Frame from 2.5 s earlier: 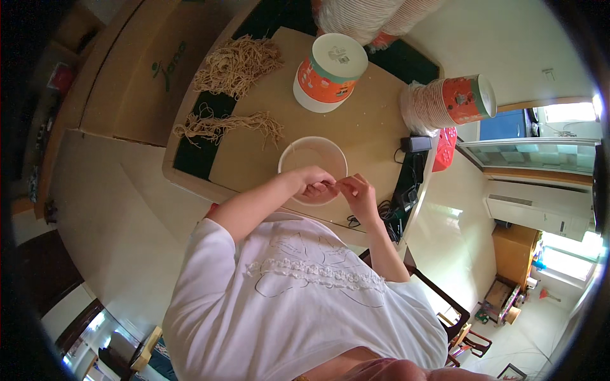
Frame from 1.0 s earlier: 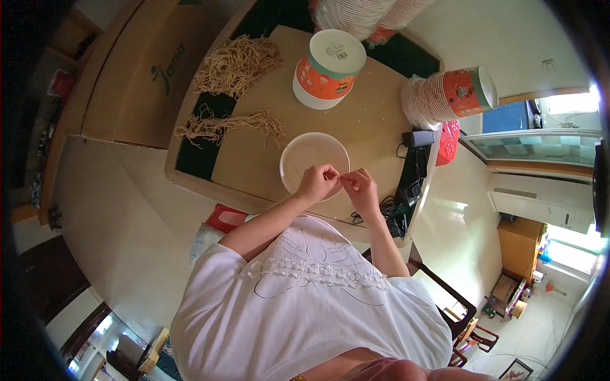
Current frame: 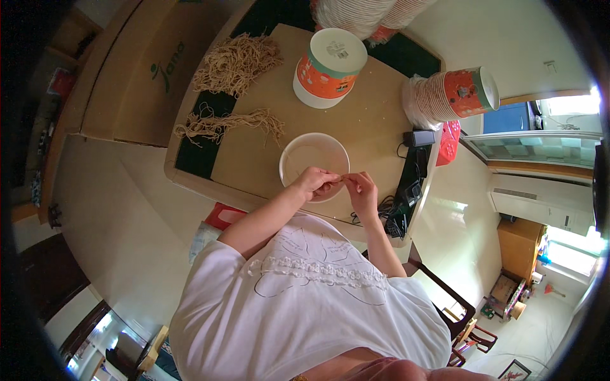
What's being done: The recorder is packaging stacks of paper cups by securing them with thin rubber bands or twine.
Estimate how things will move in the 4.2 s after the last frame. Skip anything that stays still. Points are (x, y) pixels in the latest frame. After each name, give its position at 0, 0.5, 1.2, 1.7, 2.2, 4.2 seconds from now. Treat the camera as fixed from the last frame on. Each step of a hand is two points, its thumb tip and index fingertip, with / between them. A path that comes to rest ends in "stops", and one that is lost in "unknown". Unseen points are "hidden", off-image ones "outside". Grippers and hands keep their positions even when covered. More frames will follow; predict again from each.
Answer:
right hand: (346, 181)/(345, 177) (351, 180)/(351, 176) (348, 180)/(348, 177) (341, 169)/(340, 167) (344, 172)/(344, 169) (344, 178)/(346, 175)

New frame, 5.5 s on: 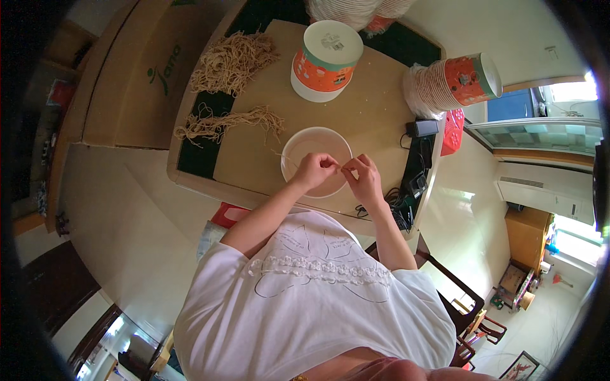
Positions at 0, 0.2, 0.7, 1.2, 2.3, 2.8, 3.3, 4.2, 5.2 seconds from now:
piece of tan twine: (338, 167) (338, 168) (336, 166) (332, 165) (325, 162) (319, 157) (325, 162) (327, 164) (330, 164)
left hand: (337, 167)/(336, 167) (335, 166)/(335, 166) (333, 161)/(332, 163) (327, 165)/(323, 165) (317, 162)/(318, 160) (317, 162)/(318, 161) (319, 161)/(322, 161) (322, 165)/(322, 164) (327, 167)/(328, 164)
right hand: (345, 172)/(348, 170) (345, 171)/(348, 169) (343, 172)/(346, 170) (344, 171)/(346, 170) (331, 173)/(337, 164) (331, 171)/(334, 164) (331, 170)/(336, 166) stops

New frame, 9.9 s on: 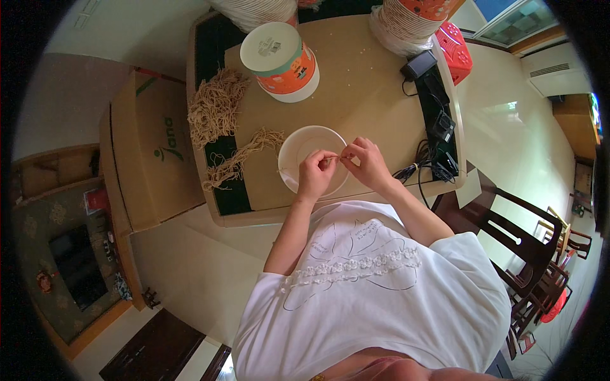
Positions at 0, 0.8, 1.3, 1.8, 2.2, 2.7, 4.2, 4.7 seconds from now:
paper tub with white interior: (314, 161) (313, 161) (313, 161) (313, 161) (312, 162) (311, 162) (318, 169) (326, 165)
piece of tan twine: (335, 157) (334, 157) (333, 158) (335, 156) (335, 155) (333, 155) (343, 148) (342, 155)
left hand: (336, 160)/(335, 156) (333, 161)/(333, 156) (332, 160)/(332, 153) (334, 159)/(334, 156) (330, 153)/(330, 154) (327, 151)/(330, 152) (337, 154)/(335, 150) (329, 161)/(326, 156)
right hand: (344, 162)/(345, 157) (344, 161)/(344, 157) (343, 159)/(344, 156) (342, 160)/(343, 157) (342, 161)/(343, 158) (343, 160)/(346, 158) (351, 161)/(354, 140) (360, 154)/(358, 139)

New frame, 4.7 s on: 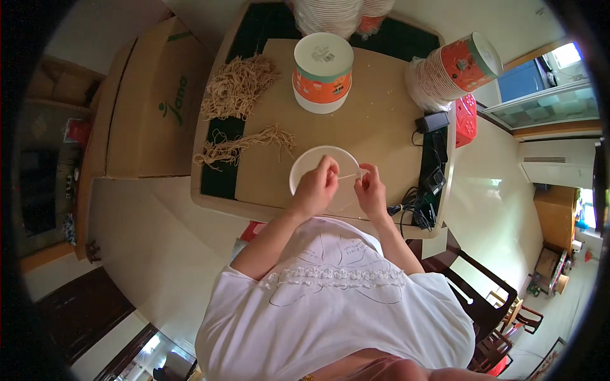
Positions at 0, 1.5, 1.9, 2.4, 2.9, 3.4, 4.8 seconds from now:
left hand: (333, 177)/(333, 171) (346, 175)/(345, 173) (349, 176)/(348, 173) (348, 175)/(346, 173) (348, 174)/(347, 174) (345, 168)/(341, 168) (345, 169)/(343, 169)

